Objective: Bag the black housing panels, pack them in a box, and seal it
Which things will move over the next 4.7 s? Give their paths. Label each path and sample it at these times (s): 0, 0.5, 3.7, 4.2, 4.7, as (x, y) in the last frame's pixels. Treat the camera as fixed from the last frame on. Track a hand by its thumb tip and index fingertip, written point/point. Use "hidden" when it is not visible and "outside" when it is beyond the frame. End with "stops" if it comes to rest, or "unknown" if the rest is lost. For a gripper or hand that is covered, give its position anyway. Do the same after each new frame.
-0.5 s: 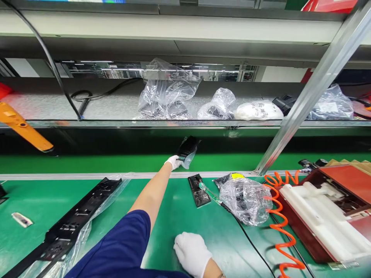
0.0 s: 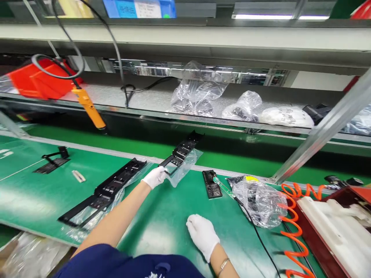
long black housing panel: (181, 153) (161, 181) (223, 253) (216, 248) (205, 219)
long clear plastic bag: (184, 166) (164, 207) (144, 206) stops
left hand: (171, 163)/(170, 165) (142, 212)/(140, 219) (164, 206)/(171, 196) (162, 205)/(170, 197) (157, 190)/(174, 193)
right hand: (190, 223)/(188, 225) (153, 210)/(167, 193) unknown

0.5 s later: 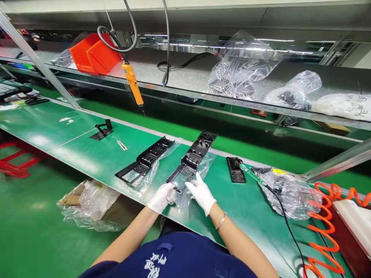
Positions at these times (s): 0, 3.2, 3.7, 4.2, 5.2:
long black housing panel: (192, 160) (256, 228) (247, 223) (240, 197) (208, 182)
long clear plastic bag: (192, 181) (177, 177) stops
left hand: (177, 182)/(175, 187) (202, 180)/(204, 173) (200, 179)/(205, 174) (193, 166)/(206, 172) (195, 158)/(210, 159)

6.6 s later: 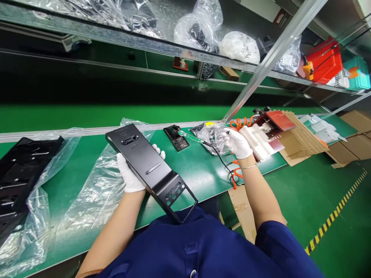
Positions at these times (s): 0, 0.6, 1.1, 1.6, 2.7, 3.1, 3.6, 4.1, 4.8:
long black housing panel: (151, 170) (155, 173) (152, 172) (154, 171) (154, 173) (154, 174) (155, 175) (160, 174) (149, 178)
left hand: (116, 153)/(145, 144) (121, 152)/(145, 143) (121, 151)/(140, 143) (122, 153)/(139, 141) (119, 153)/(144, 141) (126, 155)/(143, 145) (126, 156)/(143, 147) (128, 156)/(143, 146) (104, 162)/(139, 145)
right hand: (227, 132)/(225, 130) (147, 136)/(148, 138) (124, 141)/(120, 144) (119, 139)/(118, 137) (119, 130)/(121, 119) (113, 141)/(121, 139) (114, 140)/(120, 137) unknown

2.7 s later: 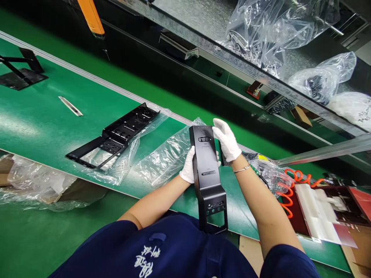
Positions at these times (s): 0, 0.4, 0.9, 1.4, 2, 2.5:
long black housing panel: (208, 176) (208, 177) (210, 179) (210, 180) (208, 179) (257, 205)
left hand: (194, 145)/(213, 146) (195, 149)/(208, 148) (196, 149)/(209, 150) (197, 150)/(208, 149) (191, 149)/(212, 148) (231, 195)/(232, 185)
right hand: (208, 130)/(209, 122) (201, 136)/(201, 136) (204, 137)/(203, 135) unknown

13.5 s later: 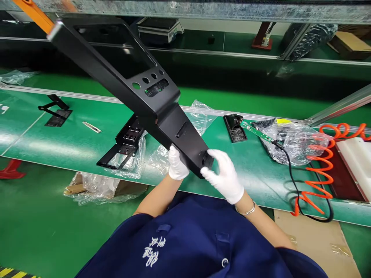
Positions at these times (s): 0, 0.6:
right hand: (204, 165)/(208, 149) (197, 169)/(207, 146)

